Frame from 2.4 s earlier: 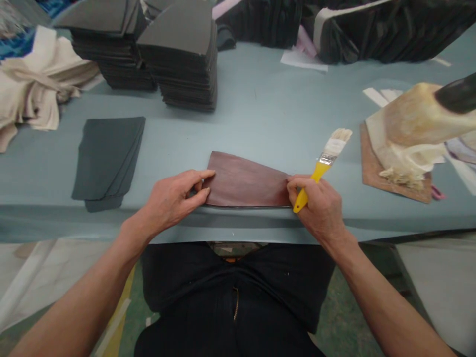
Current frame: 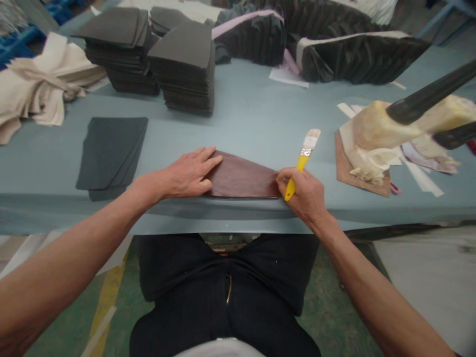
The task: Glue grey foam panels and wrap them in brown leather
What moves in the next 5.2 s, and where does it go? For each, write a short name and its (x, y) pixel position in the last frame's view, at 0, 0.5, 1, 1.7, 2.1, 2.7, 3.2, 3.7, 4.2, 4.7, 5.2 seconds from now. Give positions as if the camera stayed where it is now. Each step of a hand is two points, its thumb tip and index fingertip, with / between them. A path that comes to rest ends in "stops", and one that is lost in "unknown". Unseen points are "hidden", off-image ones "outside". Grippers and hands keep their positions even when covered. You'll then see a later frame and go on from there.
yellow-handled glue brush: (303, 162) (289, 144) (271, 145) (265, 153) (265, 155) (260, 158) (259, 159) stops
left hand: (207, 179)/(221, 161) (203, 177)/(219, 160) (240, 172)/(248, 164) (246, 192)/(243, 158) (248, 206)/(243, 160) (244, 192)/(241, 164) (232, 193)/(228, 163) (229, 188)/(229, 164) (229, 187)/(229, 164) (235, 186)/(234, 160) (247, 190)/(240, 158)
right hand: (282, 179)/(280, 181) (263, 164)/(262, 160) (249, 165)/(249, 164) (249, 174)/(243, 171) (249, 175)/(243, 173) (249, 176)/(240, 172) (245, 177)/(240, 174) (235, 194)/(240, 176) (233, 202)/(238, 176) (231, 200)/(236, 176) (232, 198)/(238, 174)

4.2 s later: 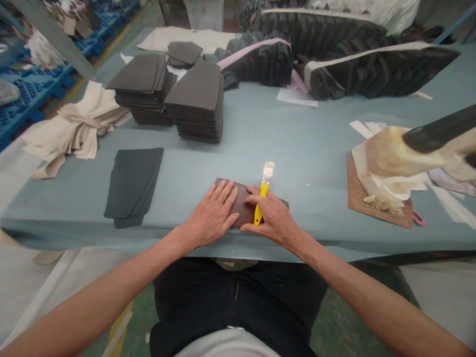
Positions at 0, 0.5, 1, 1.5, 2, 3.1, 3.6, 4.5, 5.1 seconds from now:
yellow-handled glue brush: (264, 189) (263, 192) (264, 191) (272, 196) (279, 199) (282, 200) (285, 199) stops
left hand: (236, 214)/(237, 190) (243, 212)/(242, 186) (254, 217)/(248, 185) (255, 223)/(250, 187) (257, 227)/(251, 188) (262, 227)/(259, 190) (261, 220)/(259, 189) (238, 208)/(230, 178) (234, 205)/(226, 177)
right hand: (241, 228)/(245, 204) (239, 227)/(244, 204) (239, 225)/(245, 202) (245, 228)/(253, 205) (249, 227)/(257, 207) (256, 225)/(261, 208) (260, 224)/(262, 207) stops

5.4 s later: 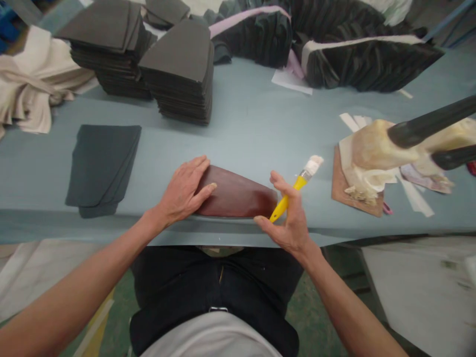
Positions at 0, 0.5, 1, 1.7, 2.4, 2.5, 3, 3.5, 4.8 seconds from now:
yellow-handled glue brush: (297, 185) (306, 187) (283, 196) (259, 212) (260, 236) (260, 237) (276, 246) (299, 213) (254, 228)
left hand: (213, 187)/(210, 163) (211, 185)/(209, 166) (244, 212)/(233, 205) (232, 222)/(235, 214) (231, 239)/(234, 233) (233, 236)/(229, 234) (224, 242)/(208, 235) (200, 228)/(195, 245) (217, 225)/(213, 256)
right hand: (253, 217)/(272, 186) (276, 195)/(296, 179) (260, 202)/(273, 202) (235, 220)/(245, 219) (232, 250)/(240, 250) (231, 254)/(238, 252) (246, 258)/(256, 258) (263, 228)/(267, 235) (212, 249)/(233, 245)

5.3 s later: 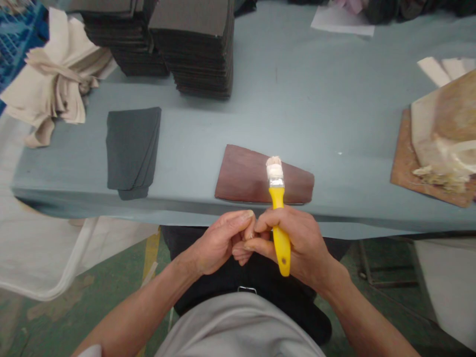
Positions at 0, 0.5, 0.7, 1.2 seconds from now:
yellow-handled glue brush: (279, 211) (285, 218) (291, 216) (318, 207)
left hand: (257, 214)/(246, 243) (264, 209)/(251, 235) (265, 209)/(253, 235) (261, 209)/(254, 236)
right hand: (241, 242)/(259, 239) (257, 232)/(267, 240) (264, 225)/(275, 237) (287, 211)/(292, 221)

